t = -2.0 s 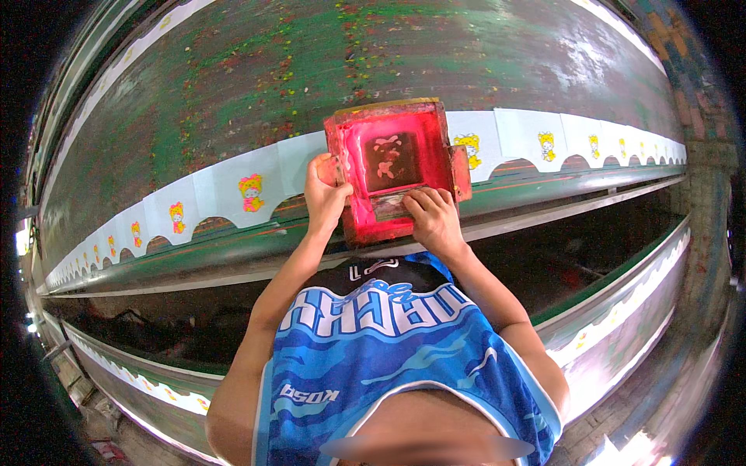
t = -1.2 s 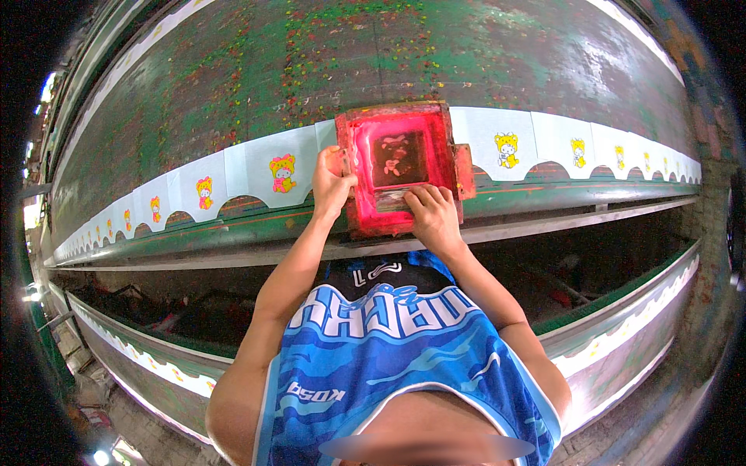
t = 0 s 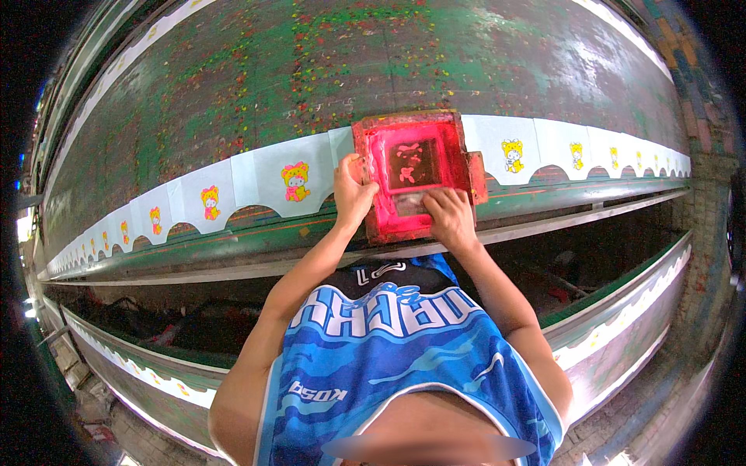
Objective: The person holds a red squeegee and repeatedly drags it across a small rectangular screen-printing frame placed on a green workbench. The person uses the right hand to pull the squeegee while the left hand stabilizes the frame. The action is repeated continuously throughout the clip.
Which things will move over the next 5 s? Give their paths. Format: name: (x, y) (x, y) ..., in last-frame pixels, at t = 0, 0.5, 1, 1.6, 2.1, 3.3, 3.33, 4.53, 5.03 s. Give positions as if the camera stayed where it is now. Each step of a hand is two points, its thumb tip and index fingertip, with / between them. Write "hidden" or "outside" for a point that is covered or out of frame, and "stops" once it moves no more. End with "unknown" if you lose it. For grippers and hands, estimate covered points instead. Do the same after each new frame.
red wooden screen-printing frame: (414, 174) (440, 167) (500, 164) (495, 164) (496, 167) (552, 160) (554, 160) (559, 164) (559, 164)
small ink-stained squeegee: (417, 203) (445, 205) (511, 193) (511, 197) (504, 147) (565, 187) (568, 186) (568, 156) (568, 161)
left hand: (371, 184)/(354, 157) (394, 181)/(377, 150) (465, 173)/(451, 145) (462, 174)/(447, 148) (465, 174)/(449, 148) (524, 167)/(513, 141) (528, 167)/(518, 142) (538, 168)/(525, 145) (537, 166)/(524, 142)
right hand: (431, 208)/(426, 197) (460, 215)/(457, 201) (519, 203)/(518, 188) (520, 209)/(519, 194) (516, 153)/(511, 142) (570, 197)/(570, 185) (573, 196)/(574, 184) (573, 163)/(572, 154) (575, 166)/(574, 160)

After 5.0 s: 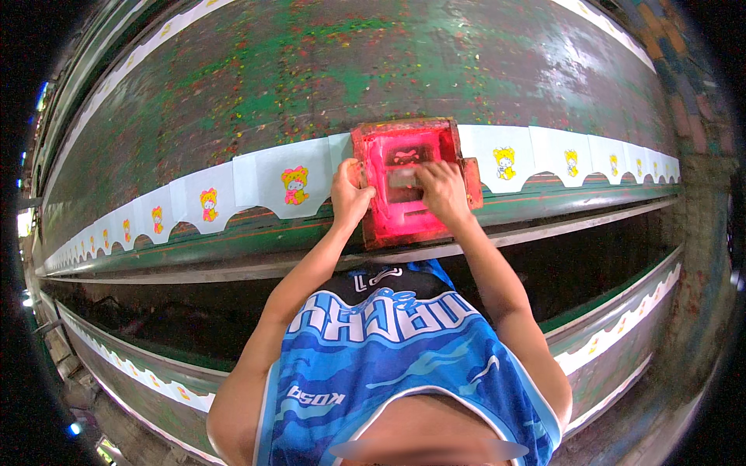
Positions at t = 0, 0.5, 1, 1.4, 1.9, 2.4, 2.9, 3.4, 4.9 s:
red wooden screen-printing frame: (410, 182) (411, 177) (489, 170) (491, 172) (490, 173) (493, 174) (494, 174) (495, 171) (550, 171)
small ink-stained squeegee: (410, 177) (419, 211) (497, 200) (505, 199) (507, 207) (492, 141) (507, 211) (507, 207) (570, 209)
left hand: (371, 188)/(354, 162) (369, 191)/(354, 163) (454, 179)/(438, 151) (457, 178)/(441, 150) (456, 179)/(441, 154) (461, 177)/(446, 152) (460, 177)/(446, 151) (459, 175)/(445, 147) (528, 170)/(516, 148)
right hand: (425, 182)/(420, 174) (433, 221)/(427, 208) (506, 210)/(505, 195) (512, 210)/(512, 197) (513, 216)/(512, 203) (503, 148)/(501, 137) (516, 221)/(514, 209) (518, 217)/(515, 202) (574, 220)/(574, 202)

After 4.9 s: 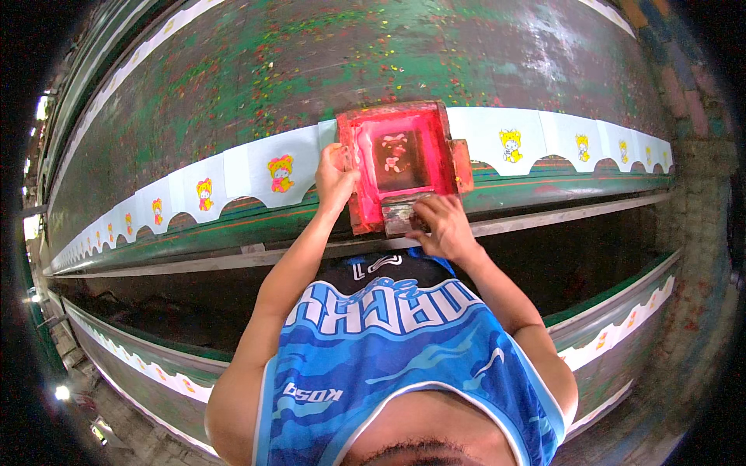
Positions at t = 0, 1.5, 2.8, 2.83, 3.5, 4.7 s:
right hand: (419, 232)/(415, 208) (395, 143)/(391, 109) (418, 137)/(415, 98) (418, 135)/(417, 97) (414, 131)/(415, 95) (399, 130)/(402, 87)

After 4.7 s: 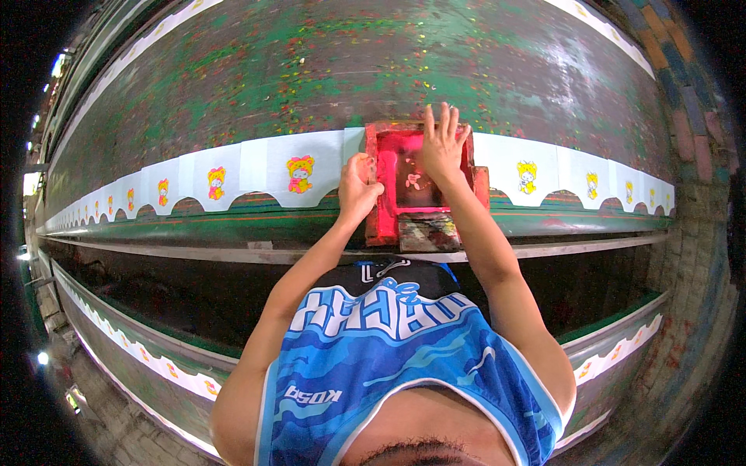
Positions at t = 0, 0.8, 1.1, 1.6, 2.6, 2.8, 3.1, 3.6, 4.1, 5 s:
small ink-stained squeegee: (429, 232) (429, 232) (429, 232) (429, 232) (423, 200) (411, 184) (402, 176) (418, 188) (422, 162) (429, 211)
left hand: (377, 186)/(363, 158) (378, 185)/(364, 156) (377, 184)/(364, 155) (376, 185)/(363, 158) (376, 175)/(363, 153) (373, 170)/(363, 152) (374, 171)/(365, 153) (376, 170)/(365, 154) (375, 169)/(365, 153) (383, 183)/(369, 158)
right hand: (421, 146)/(430, 105) (420, 129)/(442, 92) (430, 126)/(465, 92) (456, 171)/(464, 152) (436, 199)/(425, 192) (422, 180)/(403, 175) (413, 170)/(394, 167) (437, 192)/(425, 180) (440, 167)/(433, 158) (444, 220)/(439, 208)

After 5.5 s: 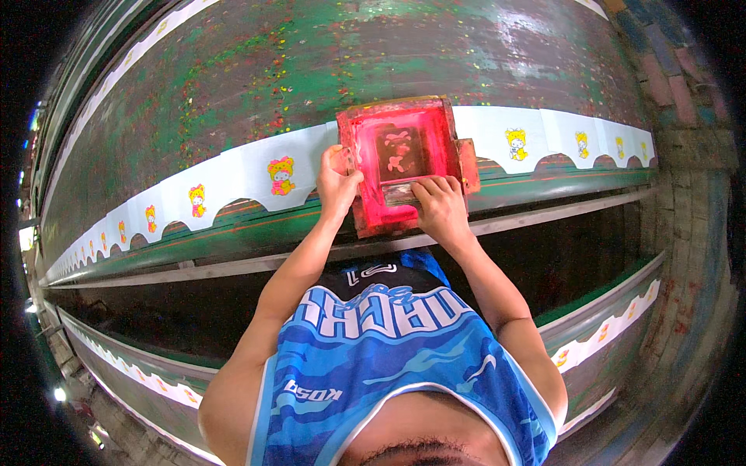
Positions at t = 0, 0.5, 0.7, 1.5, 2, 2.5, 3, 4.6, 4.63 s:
red wooden screen-printing frame: (401, 164) (404, 163) (405, 165) (410, 166) (421, 160) (504, 154) (501, 155) (548, 150) (552, 150)
small ink-stained squeegee: (406, 192) (412, 192) (414, 204) (408, 148) (429, 193) (516, 180) (519, 182) (562, 174) (566, 174)
left hand: (358, 171)/(340, 146) (357, 170)/(341, 144) (357, 171)/(341, 146) (367, 174)/(350, 150) (376, 174)/(358, 147) (469, 160)/(453, 132) (462, 159)/(450, 132) (519, 157)/(509, 131) (524, 156)/(514, 131)
right hand: (421, 204)/(416, 188) (425, 200)/(422, 190) (431, 214)/(424, 200) (422, 156)/(419, 148) (446, 202)/(440, 187) (526, 189)/(524, 176) (530, 191)/(527, 178) (570, 184)/(570, 172) (573, 184)/(573, 172)

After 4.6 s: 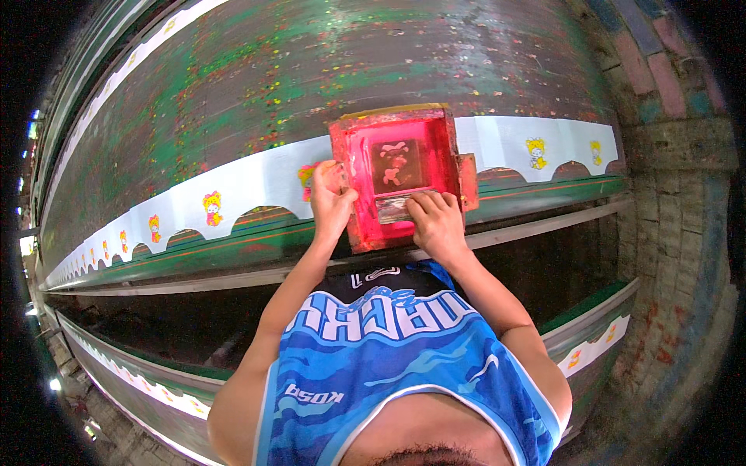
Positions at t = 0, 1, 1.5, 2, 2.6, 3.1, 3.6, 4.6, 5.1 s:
red wooden screen-printing frame: (397, 174) (432, 173) (436, 176) (437, 173) (522, 163) (522, 164) (522, 164) (538, 159) (584, 159)
small ink-stained squeegee: (400, 207) (444, 216) (429, 132) (442, 202) (531, 188) (537, 187) (532, 171) (551, 187) (595, 179)
left hand: (348, 190)/(330, 162) (388, 182)/(372, 156) (390, 183)/(375, 158) (396, 183)/(380, 154) (491, 168)/(475, 140) (491, 167)/(477, 141) (491, 167)/(475, 144) (513, 167)/(497, 140) (568, 163)/(554, 138)
right hand: (415, 219)/(410, 204) (457, 224)/(452, 209) (446, 140)/(439, 132) (459, 213)/(454, 200) (541, 195)/(538, 184) (546, 196)/(544, 185) (540, 179)/(539, 169) (560, 195)/(558, 184) (601, 186)/(600, 178)

